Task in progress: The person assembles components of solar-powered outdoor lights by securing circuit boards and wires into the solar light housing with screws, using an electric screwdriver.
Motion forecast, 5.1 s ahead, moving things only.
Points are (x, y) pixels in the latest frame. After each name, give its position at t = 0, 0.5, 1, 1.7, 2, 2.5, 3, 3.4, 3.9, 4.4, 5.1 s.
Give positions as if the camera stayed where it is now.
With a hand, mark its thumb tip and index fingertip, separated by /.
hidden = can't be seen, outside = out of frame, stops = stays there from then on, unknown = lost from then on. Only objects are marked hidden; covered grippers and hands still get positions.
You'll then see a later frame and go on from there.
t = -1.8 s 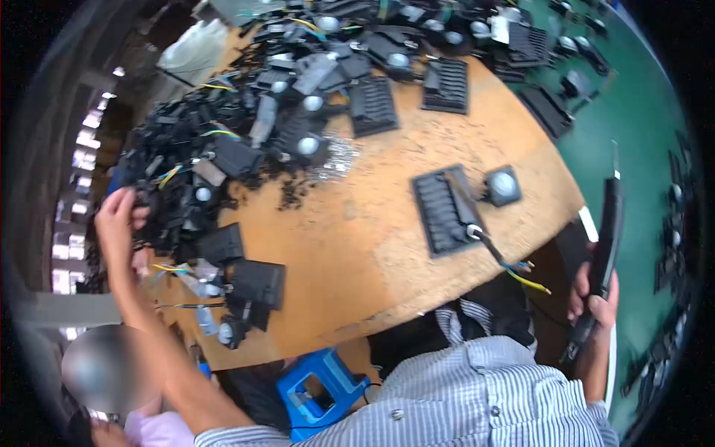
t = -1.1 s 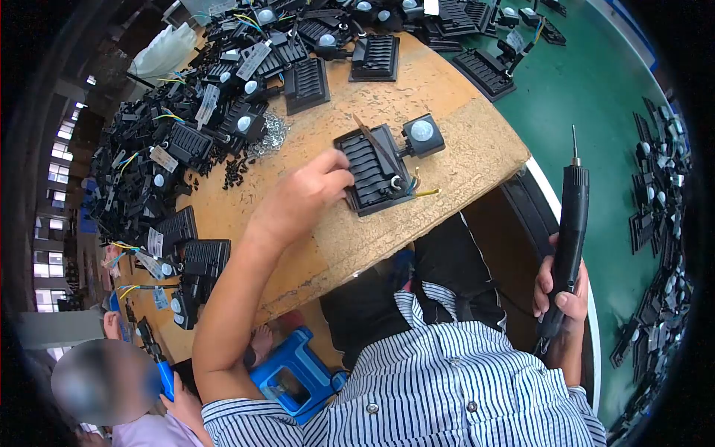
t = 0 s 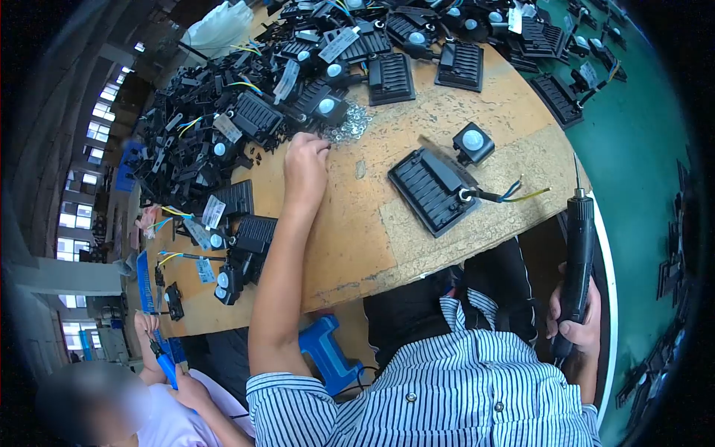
black electric screwdriver: (578, 268) (534, 308) (509, 309) (519, 299) (533, 292) (521, 301) (514, 295) (508, 295) (503, 307) (497, 304) (495, 296)
black U-shaped mounting bracket: (412, 206) (412, 206) (412, 206) (412, 206) (412, 206) (412, 206) (409, 194) (406, 185) (403, 173) (396, 173) (388, 173)
small black screw: hidden (423, 234) (446, 246) (455, 225) (475, 208) (467, 224) (463, 220) (459, 215) (447, 228) (445, 229) (446, 217)
left hand: (325, 152)/(324, 144) (415, 235)/(418, 225) (439, 251)/(443, 241) (349, 141)/(345, 128) (353, 135)/(349, 130) (377, 157)/(377, 153) (418, 168)/(417, 166) (435, 192)/(433, 189) (434, 200)/(433, 197) (434, 203)/(433, 198) (439, 209)/(438, 205)
right hand: (561, 325)/(563, 264) (535, 366)/(532, 303) (522, 363)/(516, 304) (527, 359)/(518, 295) (536, 354)/(533, 296) (527, 358)/(523, 302) (516, 352)/(515, 301) (510, 353)/(510, 292) (508, 363)/(505, 308) (503, 361)/(501, 304) (497, 353)/(502, 294)

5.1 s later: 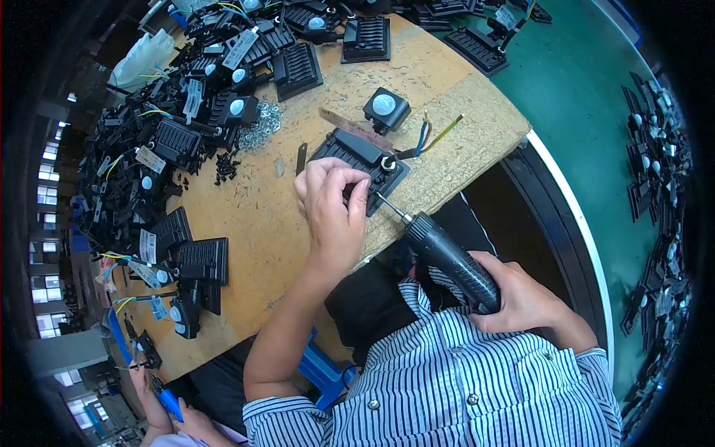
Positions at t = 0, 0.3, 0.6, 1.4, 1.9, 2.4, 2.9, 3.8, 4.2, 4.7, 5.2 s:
black electric screwdriver: (452, 263) (453, 263) (452, 263) (452, 262) (462, 259) (465, 256) (464, 254) (467, 251) (461, 245) (493, 255) (543, 229)
black floodlight with sensor and cable: (359, 169) (359, 169) (359, 169) (359, 169) (359, 169) (359, 169) (360, 168) (355, 168) (356, 167) (357, 165) (382, 154)
black U-shaped mounting bracket: (302, 162) (300, 161) (298, 163) (297, 170) (330, 196) (340, 194) (340, 193) (363, 185) (362, 184) (359, 183) (374, 163)
small black screw: (377, 193) (376, 193) (374, 192) (374, 189) (384, 181) (391, 183) (388, 183) (389, 186) (381, 179) hidden hidden
left hand: (364, 186)/(362, 182) (361, 182)/(361, 177) (360, 183)/(362, 179) (352, 197)/(356, 181) (300, 156)/(300, 146) (314, 139)/(315, 131) (315, 137)/(320, 127) (330, 153)/(339, 120) (337, 152)/(338, 128) (329, 144)/(339, 119) (398, 188)/(397, 174)
right hand: (472, 322)/(460, 258) (473, 324)/(459, 258) (472, 323)/(459, 259) (471, 324)/(459, 259) (479, 324)/(467, 258) (481, 320)/(471, 255) (482, 315)/(472, 251) (489, 317)/(463, 263) (509, 305)/(456, 272) (514, 325)/(487, 264) (544, 302)/(527, 229)

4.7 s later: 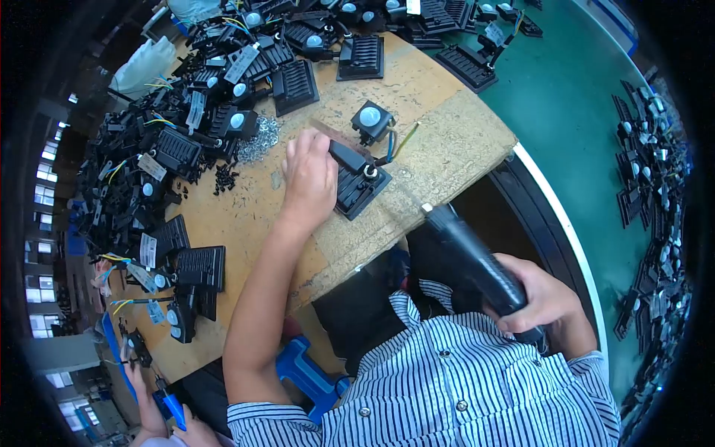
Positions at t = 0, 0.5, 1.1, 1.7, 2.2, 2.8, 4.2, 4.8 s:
black electric screwdriver: (478, 263) (526, 237) (477, 243) (484, 236) (506, 258) (472, 286) (483, 269) (466, 256)
black floodlight with sensor and cable: (350, 179) (372, 168) stops
black U-shaped mounting bracket: (351, 196) (366, 176) (385, 152) (388, 149) (388, 149) (388, 149) (388, 149) (384, 143)
small black screw: hidden hidden hidden hidden hidden (374, 225) (410, 202) (392, 192)
left hand: (324, 159)/(333, 134) (387, 200)/(386, 187) (334, 164)/(340, 157) (236, 177)/(236, 172) (243, 179)/(245, 176) (366, 230)/(380, 227) (254, 165)/(252, 165) (380, 189)/(378, 183)
right hand: (500, 329)/(472, 271) (529, 306)/(511, 237) (484, 310)/(470, 251) (497, 304)/(478, 242) (518, 326)/(500, 268) (501, 347)/(470, 288) (503, 327)/(483, 273) (489, 313)/(468, 259)

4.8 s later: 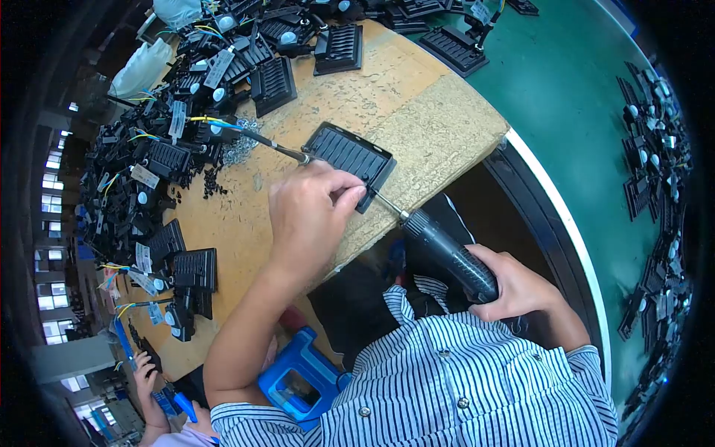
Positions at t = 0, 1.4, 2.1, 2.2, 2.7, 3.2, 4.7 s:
black electric screwdriver: (451, 255) (461, 239) (467, 233) (466, 231) stops
black floodlight with sensor and cable: (347, 163) (359, 151) (366, 146) (367, 146) (369, 146) (376, 139) (381, 139)
black U-shaped mounting bracket: (359, 139) (366, 125) (372, 121) (372, 121) (374, 120) (382, 114) (390, 114)
small black screw: (371, 189) (384, 177) (390, 174) (389, 175) (392, 175) (396, 168) (399, 172)
left hand: (352, 189)/(350, 182) (371, 170)/(367, 173) (379, 167)/(374, 174) (379, 169)/(374, 175) (383, 172)/(377, 174) (388, 170)/(384, 172) (391, 171)/(389, 169)
right hand: (475, 317)/(454, 257) (495, 289)/(451, 253) (502, 276)/(454, 247) (502, 276)/(455, 246) (506, 278)/(460, 244) (506, 269)/(458, 241) (502, 269)/(455, 239)

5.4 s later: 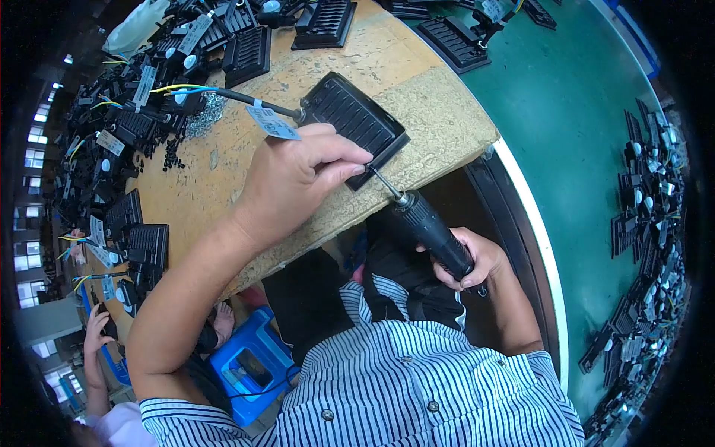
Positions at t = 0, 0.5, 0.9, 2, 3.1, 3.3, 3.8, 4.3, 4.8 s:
black electric screwdriver: (433, 237) (444, 236) (454, 235) (458, 250) (457, 260) (479, 285) (605, 250) (596, 247) (597, 242)
black floodlight with sensor and cable: (352, 125) (354, 125) (360, 127) (370, 139) (349, 126) (343, 124) (371, 132) (537, 46) (539, 24)
black U-shaped mounting bracket: (369, 101) (369, 100) (367, 101) (349, 98) (354, 103) (359, 101) (447, 95) (584, 40) (580, 20)
small black screw: (370, 168) (375, 162) (381, 164) (385, 164) (355, 155) hidden hidden hidden hidden
left hand: (350, 169)/(359, 157) (349, 174)/(366, 144) (352, 169)/(364, 145) (341, 165)/(354, 137) (330, 157)/(339, 136) (327, 157)/(341, 133) (374, 180)/(364, 135) (560, 58)/(558, 21) (488, 24)/(477, 17)
right hand: (466, 288)/(419, 249) (471, 294)/(434, 245) (471, 294)/(446, 239) (471, 322)/(458, 260) (472, 322)/(435, 268) (481, 344)/(461, 280) (600, 272)/(595, 238) (596, 271)/(585, 238) (600, 267)/(584, 236)

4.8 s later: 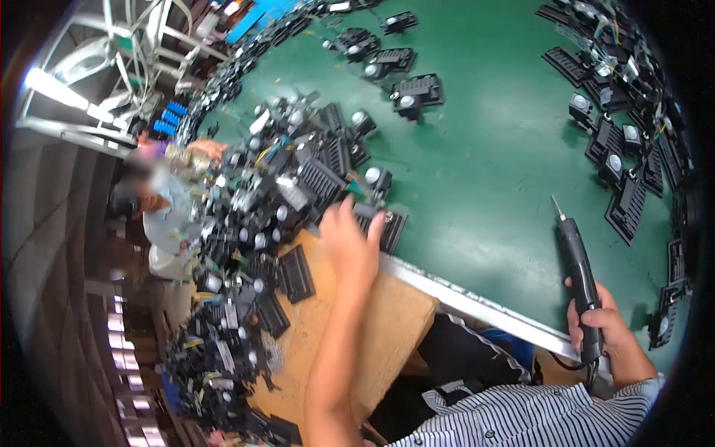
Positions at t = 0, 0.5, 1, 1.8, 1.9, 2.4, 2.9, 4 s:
black electric screwdriver: (583, 285) (578, 304) (399, 344) (374, 306) (370, 311) (370, 319) (371, 324) (370, 318)
black floodlight with sensor and cable: (380, 227) (318, 315) (340, 376) stops
black U-shaped mounting bracket: hidden hidden hidden (225, 411) (224, 412) (236, 431) (315, 388) (333, 394)
left hand: (367, 210)/(357, 212) (281, 337)/(286, 329) (310, 407)/(302, 401) (226, 416)/(220, 407) (226, 416)/(223, 409) (220, 432)/(208, 423) (347, 411)/(331, 399) (279, 393)/(274, 388)
right hand: (586, 319)/(572, 282) (570, 332)/(573, 280) (393, 377)/(391, 313) (368, 336)/(369, 285) (364, 339)/(364, 289) (365, 341)/(367, 307) (364, 343)/(369, 314) (365, 340)/(361, 299)

